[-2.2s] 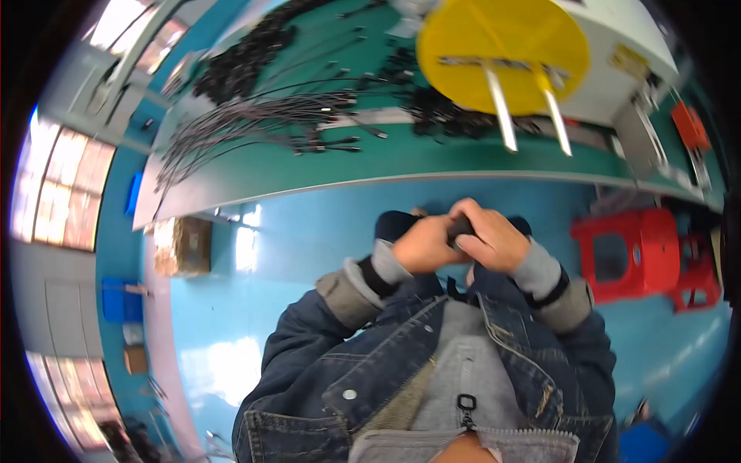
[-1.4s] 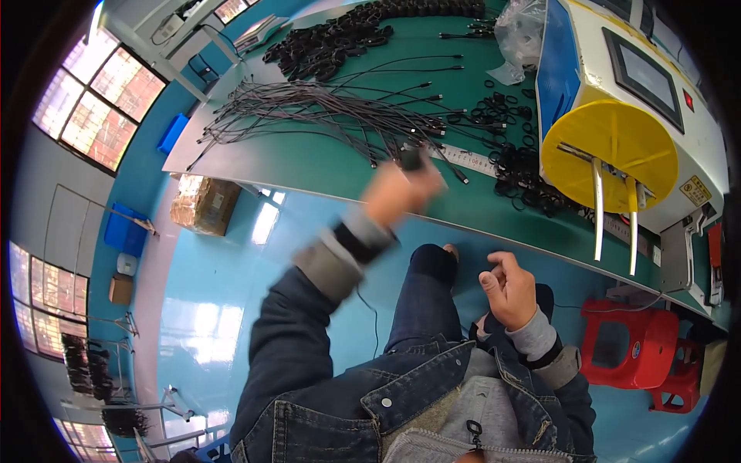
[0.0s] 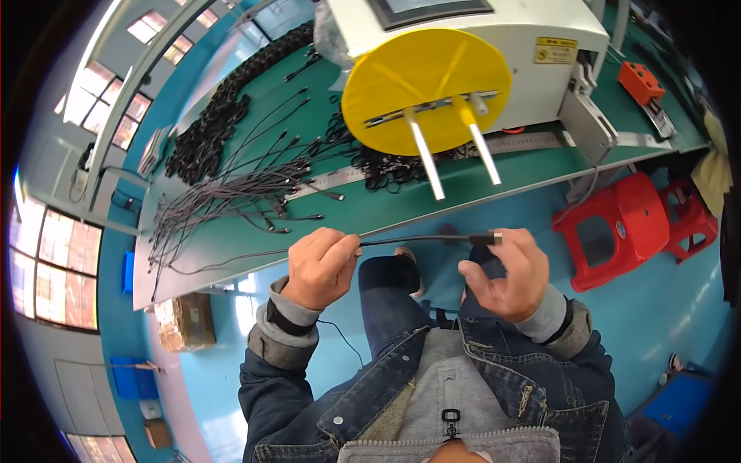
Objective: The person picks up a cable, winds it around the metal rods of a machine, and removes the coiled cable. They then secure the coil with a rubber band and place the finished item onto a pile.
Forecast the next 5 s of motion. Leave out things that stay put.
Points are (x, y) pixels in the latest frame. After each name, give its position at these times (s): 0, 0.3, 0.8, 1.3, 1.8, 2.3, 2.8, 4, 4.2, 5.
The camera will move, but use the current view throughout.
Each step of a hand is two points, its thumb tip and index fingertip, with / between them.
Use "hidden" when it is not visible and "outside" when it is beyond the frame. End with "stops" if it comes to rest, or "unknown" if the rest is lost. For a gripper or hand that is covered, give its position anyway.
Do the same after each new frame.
black cable: (361, 243) (396, 227) (400, 146) (402, 140) (398, 138) (430, 145) (446, 139) (461, 157) (467, 150) (457, 259)
left hand: (351, 247)/(356, 243) (381, 236)/(386, 230) (395, 152)/(396, 149) (400, 144)/(401, 137) (389, 151)/(387, 135) (393, 178)/(387, 156) (436, 175)/(434, 151) (458, 170)/(441, 161) (463, 168)/(444, 160) (459, 273)/(448, 257)
right hand: (462, 264)/(482, 232) (519, 224)/(545, 208) (475, 148)/(480, 134) (494, 140)/(499, 137) (488, 205)/(489, 207) (483, 214)/(484, 217) (478, 212)/(480, 215) (453, 169)/(478, 138) (458, 157)/(480, 136) (458, 257)/(469, 246)

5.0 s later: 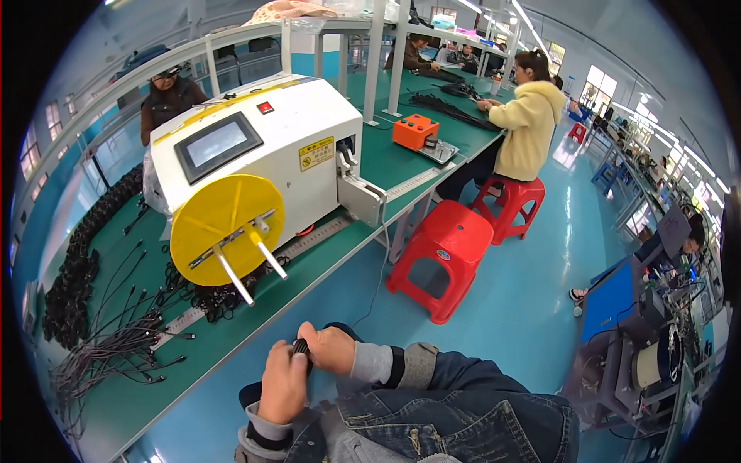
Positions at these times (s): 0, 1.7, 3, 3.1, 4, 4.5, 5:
black cable: (300, 348) (305, 381) (281, 366) (284, 364) (223, 372) (263, 366) (257, 370)
black rubber band: hidden hidden (291, 266) (301, 258) (248, 378) (262, 339) (269, 356)
left hand: (305, 356)/(290, 349) (326, 392)/(322, 386) (304, 368)/(300, 370) (306, 368)/(302, 370) (243, 366)/(234, 361) (285, 376)/(278, 370) (244, 367)/(270, 343)
right hand: (303, 348)/(307, 336) (304, 379)/(295, 368) (298, 262)/(304, 264) (305, 256)/(311, 259) (258, 376)/(260, 381) (275, 360)/(256, 344) (277, 356)/(270, 350)

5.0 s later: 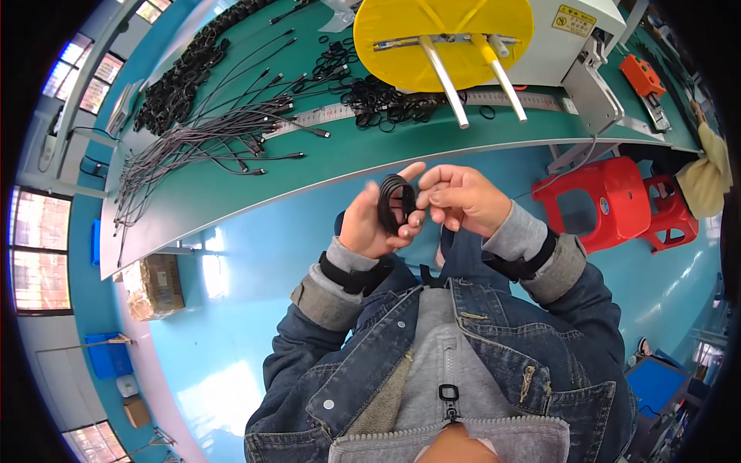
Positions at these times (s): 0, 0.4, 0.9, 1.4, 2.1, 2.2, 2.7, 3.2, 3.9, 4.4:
black cable: (396, 204) (419, 202) (415, 232) (419, 227) (427, 223) (428, 222) hidden hidden hidden hidden
black cable: hidden hidden hidden hidden hidden hidden hidden (226, 176) (296, 198) (436, 82)
black rubber band: (417, 193) (420, 209) hidden hidden hidden hidden hidden hidden hidden hidden
left hand: (384, 195)/(426, 180) (402, 208)/(435, 193) (409, 212)/(432, 223) (422, 254)/(430, 235) (440, 232)/(435, 231) (435, 232)/(429, 229) (204, 132)/(204, 122) (228, 182)/(225, 179) (398, 209)/(404, 197) (427, 88)/(427, 81)
right hand: (428, 200)/(421, 188) (432, 171)/(429, 177) (422, 224)/(423, 205) (422, 224)/(424, 207) (430, 209)/(433, 208) (425, 205)/(428, 204) (423, 210)/(430, 215) (434, 214)/(435, 206) (518, 167)/(514, 148) (515, 104)/(517, 90)

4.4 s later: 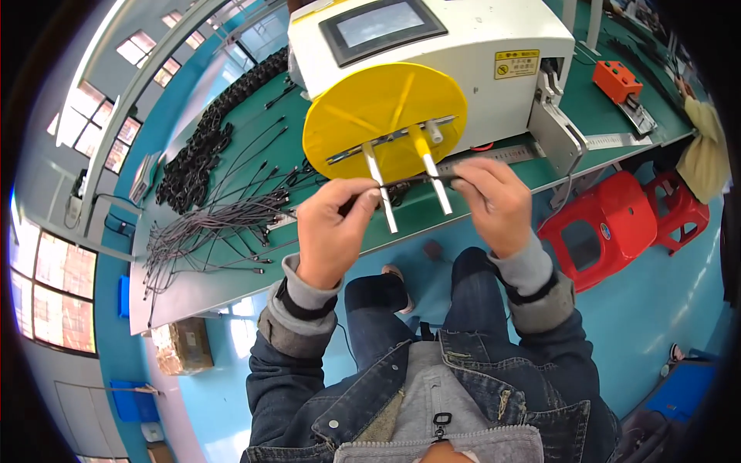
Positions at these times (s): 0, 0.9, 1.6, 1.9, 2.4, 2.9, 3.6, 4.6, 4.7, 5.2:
black cable: (381, 186) (369, 160) (386, 163) (399, 168) (410, 168) (415, 171) (408, 171) (419, 176) (419, 175) (438, 236)
left hand: (372, 195)/(372, 188) (357, 171)/(355, 166) (355, 192)/(348, 173) (379, 204)/(375, 177) (407, 192)/(406, 161) (408, 193)/(394, 160) (402, 193)/(381, 150) (413, 188)/(407, 171) (412, 187)/(406, 170) (430, 248)/(425, 229)
right hand: (461, 184)/(460, 171) (476, 199)/(481, 198) (465, 236)/(468, 236) (459, 236)/(461, 236) (429, 208)/(435, 190) (425, 192)/(434, 152) (428, 192)/(439, 157) (415, 190)/(432, 164) (414, 187)/(432, 163) (430, 238)/(446, 221)

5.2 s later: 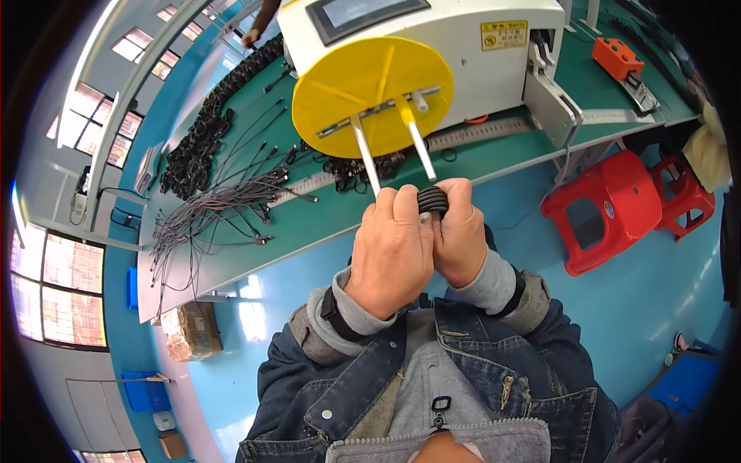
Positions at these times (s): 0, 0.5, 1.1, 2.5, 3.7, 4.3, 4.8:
black cable: (430, 201) (401, 245) (409, 252) (384, 236) (385, 240) (192, 156) hidden
black rubber band: (448, 155) (448, 155) (448, 155) (406, 260) hidden hidden hidden
left hand: (421, 213)/(416, 194) (393, 222)/(415, 234) (422, 267)/(417, 266) (402, 243)/(399, 239) (405, 253)/(394, 214) (189, 172)/(216, 162) (241, 253)/(240, 247)
right hand: (422, 205)/(438, 187) (407, 231)/(410, 215) (412, 248)/(413, 234) (411, 271)/(399, 265) (397, 244)/(393, 225) (435, 266)/(434, 268) (422, 262)/(420, 263)

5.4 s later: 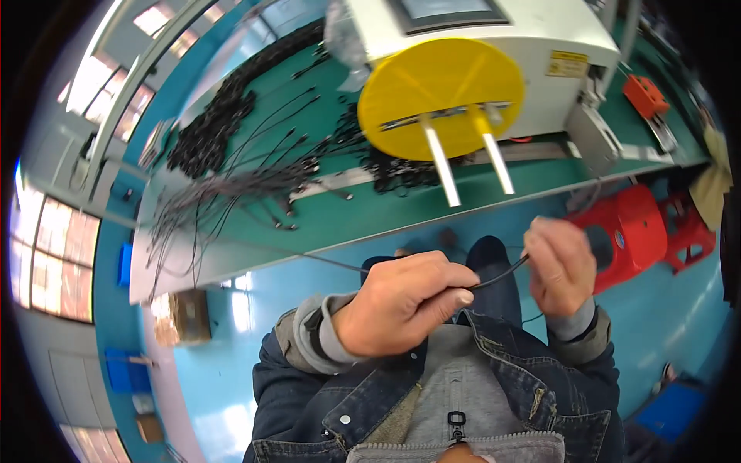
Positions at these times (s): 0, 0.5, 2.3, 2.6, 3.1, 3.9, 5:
black cable: (463, 287) (443, 134) (482, 144) (479, 148) (471, 153) (492, 187) (445, 252)
left hand: (453, 286)/(468, 273) (437, 140)/(435, 135) (477, 172)/(485, 145) (485, 175)/(486, 138) (470, 170)/(449, 120) (490, 204)/(486, 180) (468, 267)/(461, 273)
right hand: (524, 246)/(525, 230) (493, 141)/(499, 130) (504, 196)/(509, 186) (491, 176)/(510, 140) (466, 177)/(486, 123) (477, 191)/(493, 181) (446, 248)/(454, 237)

